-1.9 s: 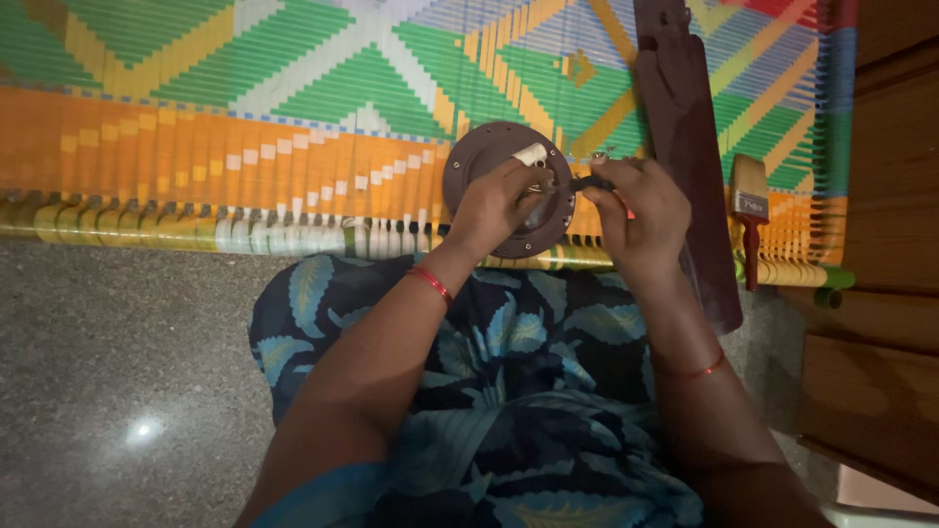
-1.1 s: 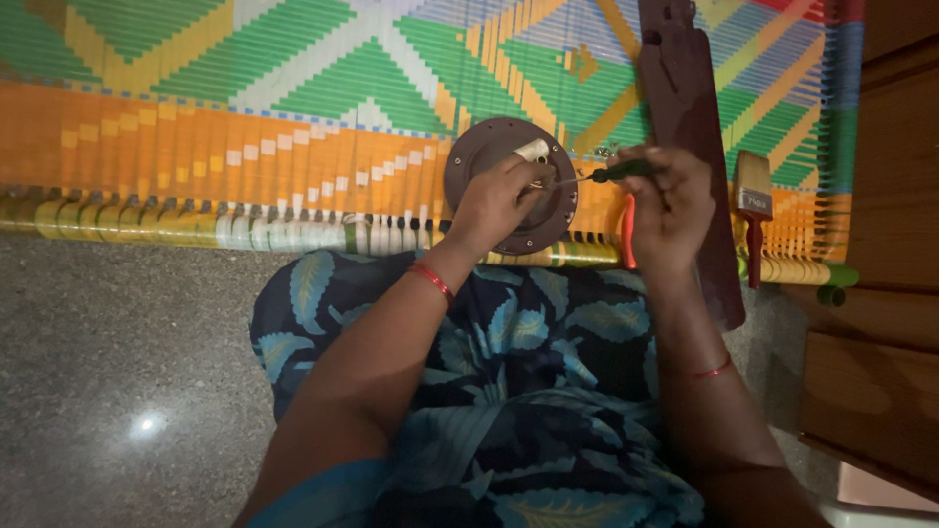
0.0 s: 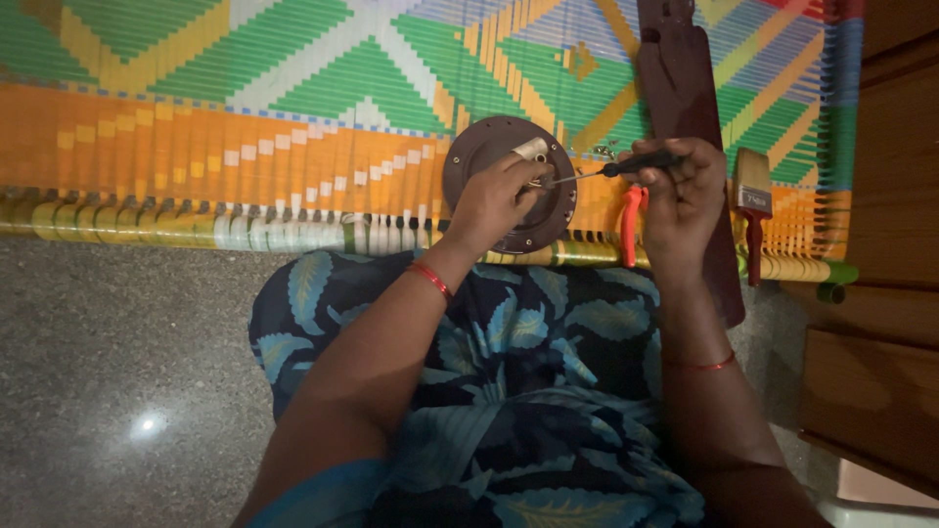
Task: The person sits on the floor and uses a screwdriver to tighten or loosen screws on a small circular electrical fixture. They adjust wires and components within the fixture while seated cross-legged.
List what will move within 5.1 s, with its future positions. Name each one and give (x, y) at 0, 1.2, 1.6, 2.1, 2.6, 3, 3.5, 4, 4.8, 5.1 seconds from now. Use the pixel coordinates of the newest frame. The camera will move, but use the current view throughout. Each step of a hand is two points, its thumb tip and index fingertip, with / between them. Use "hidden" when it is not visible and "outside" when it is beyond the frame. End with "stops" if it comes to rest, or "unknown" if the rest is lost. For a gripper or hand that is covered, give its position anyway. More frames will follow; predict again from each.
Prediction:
black-handled screwdriver: (619, 167) (590, 174) (594, 176) (592, 180) (593, 181) (593, 182) (592, 183) (589, 175) stops
right hand: (647, 167)/(673, 143) (585, 180)/(605, 153) (612, 180)/(617, 162) (608, 181)/(613, 169) (612, 183)/(615, 173) (613, 185)/(614, 177) (614, 182)/(614, 176) (580, 182)/(608, 152) (568, 180)/(594, 146) (572, 176)/(602, 156)

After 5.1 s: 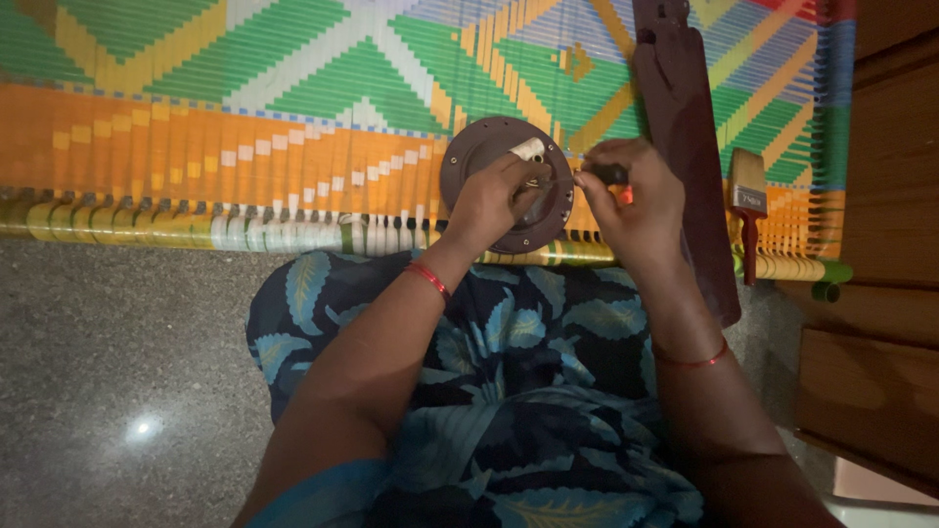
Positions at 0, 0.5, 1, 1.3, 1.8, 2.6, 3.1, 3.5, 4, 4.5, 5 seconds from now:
right hand: (570, 176)/(600, 157) (569, 189)/(582, 161) (590, 174)/(610, 138) (581, 176)/(601, 141) (582, 178)/(591, 145) (587, 177)/(593, 135) (567, 183)/(594, 158) (557, 177)/(582, 135) (563, 176)/(581, 148) (550, 190)/(591, 170) (551, 198)/(594, 171)

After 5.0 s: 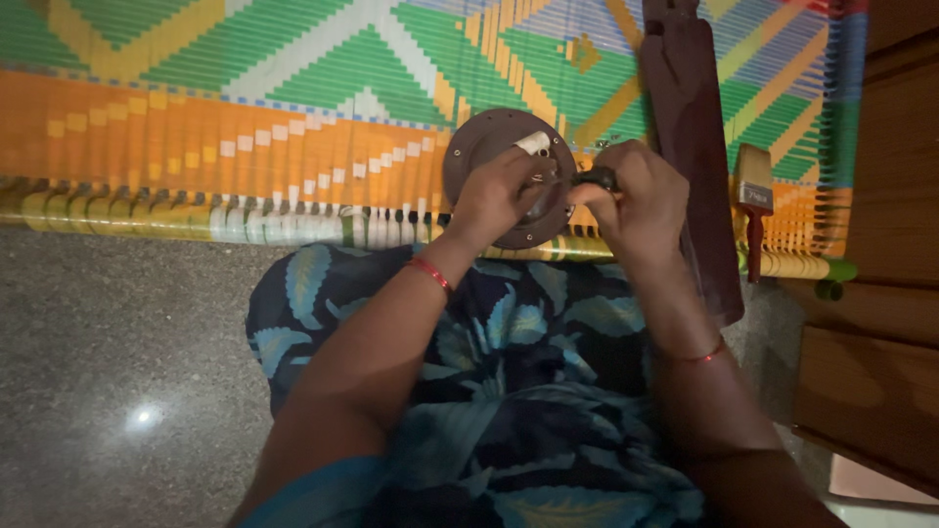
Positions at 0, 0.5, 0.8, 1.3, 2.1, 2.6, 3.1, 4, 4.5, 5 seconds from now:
right hand: (558, 193)/(602, 166) (585, 195)/(596, 158) (613, 205)/(613, 172) (598, 187)/(621, 155) (561, 180)/(614, 162) (576, 191)/(588, 145) (586, 181)/(602, 153) (572, 169)/(622, 153) (583, 185)/(581, 144) (565, 185)/(612, 172)

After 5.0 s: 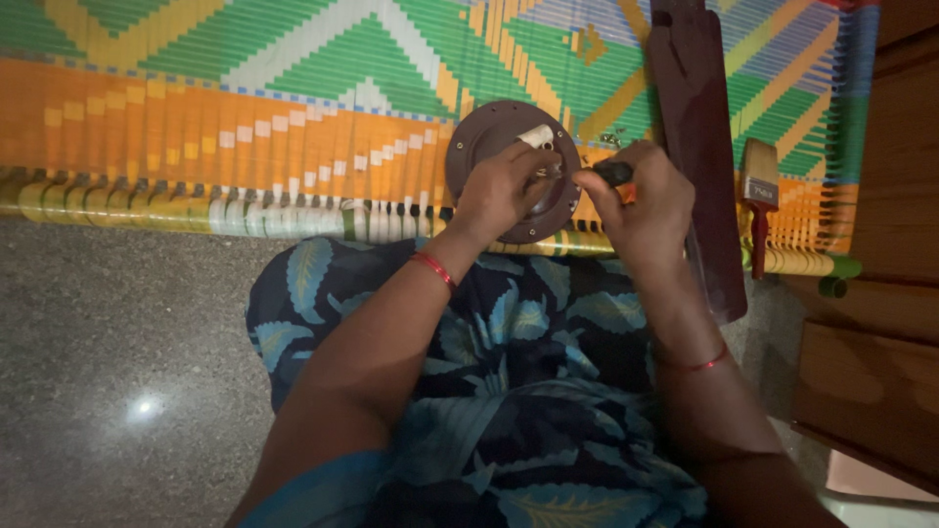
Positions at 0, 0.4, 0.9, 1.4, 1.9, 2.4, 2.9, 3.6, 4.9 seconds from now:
black-handled screwdriver: (602, 173) (599, 170) (595, 168) (594, 168) (603, 174) (641, 171) (647, 210) (612, 218) (586, 222)
left hand: (550, 181)/(555, 160) (547, 179)/(554, 160) (547, 181)/(553, 158) (544, 178)/(551, 155) (541, 180)/(552, 160) (545, 182)/(552, 164) (546, 186)/(559, 158) (513, 165)/(512, 169) (535, 178)/(535, 187)
right hand: (570, 177)/(617, 164) (580, 174)/(605, 131) (587, 173)/(609, 150) (580, 169)/(612, 148) (570, 162)/(618, 164) (662, 146)/(681, 156) (690, 191)/(683, 193) (646, 202)/(639, 184) (569, 169)/(563, 155)

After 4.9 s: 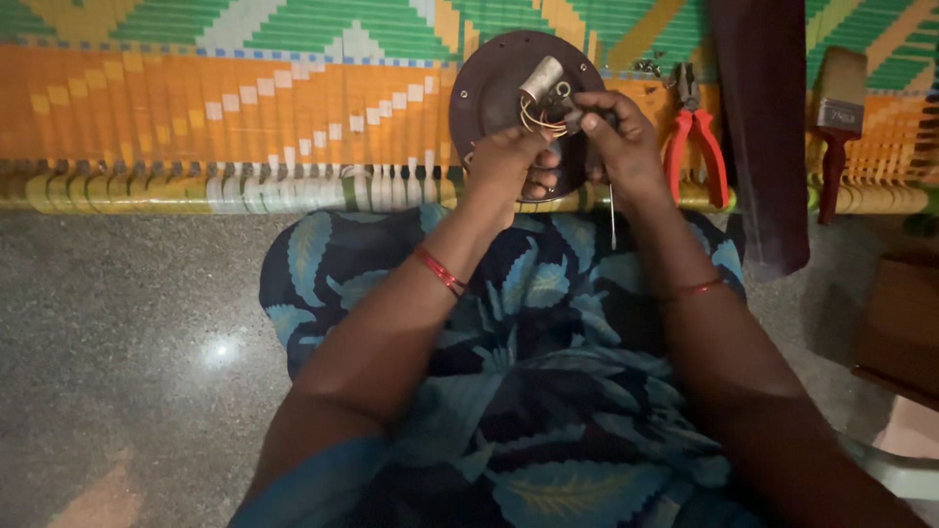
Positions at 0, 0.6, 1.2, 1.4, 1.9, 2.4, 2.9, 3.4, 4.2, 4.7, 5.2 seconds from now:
black-handled screwdriver: (609, 179) (607, 172) (653, 164) (669, 180) (677, 171) (650, 188) (648, 188) (629, 175) (625, 170) (621, 161) (617, 155)
left hand: (547, 131)/(548, 141) (551, 132)/(553, 141) (552, 135)/(550, 144) (561, 164)/(543, 168) (559, 158)/(582, 92) (576, 137)/(595, 109) (576, 135)/(590, 116) (574, 132)/(591, 111) (573, 130)/(599, 98) (575, 131)/(593, 104) (577, 132)/(589, 106)
right hand: (586, 117)/(581, 101) (588, 112)/(580, 107) (673, 125)/(697, 82) (680, 169)/(706, 117) (718, 159)/(732, 159) (669, 193)/(683, 207) (636, 206)/(648, 176) (629, 194)/(633, 176) (628, 189)/(631, 173) (641, 190)/(628, 156) (635, 196)/(634, 177)

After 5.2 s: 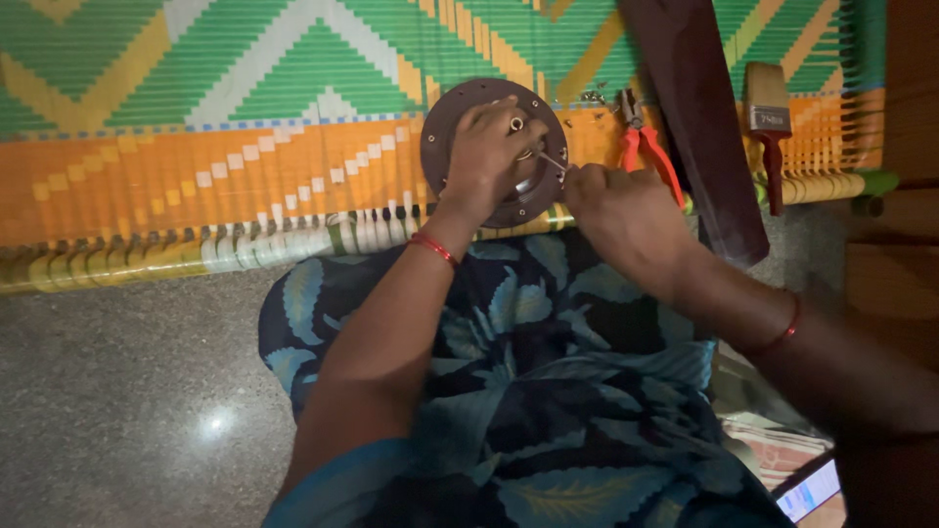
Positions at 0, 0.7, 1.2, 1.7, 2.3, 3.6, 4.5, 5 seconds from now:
black-handled screwdriver: (569, 172) (567, 178) (573, 174) (577, 192) (563, 180) (561, 179) (569, 177) (562, 171)
right hand: (592, 206)/(587, 189) (596, 212)/(589, 192) (580, 193)/(584, 184) (557, 206)/(578, 180) (572, 210)/(577, 206) (576, 209)/(571, 198) (586, 202)/(566, 186) (573, 205)/(573, 166)

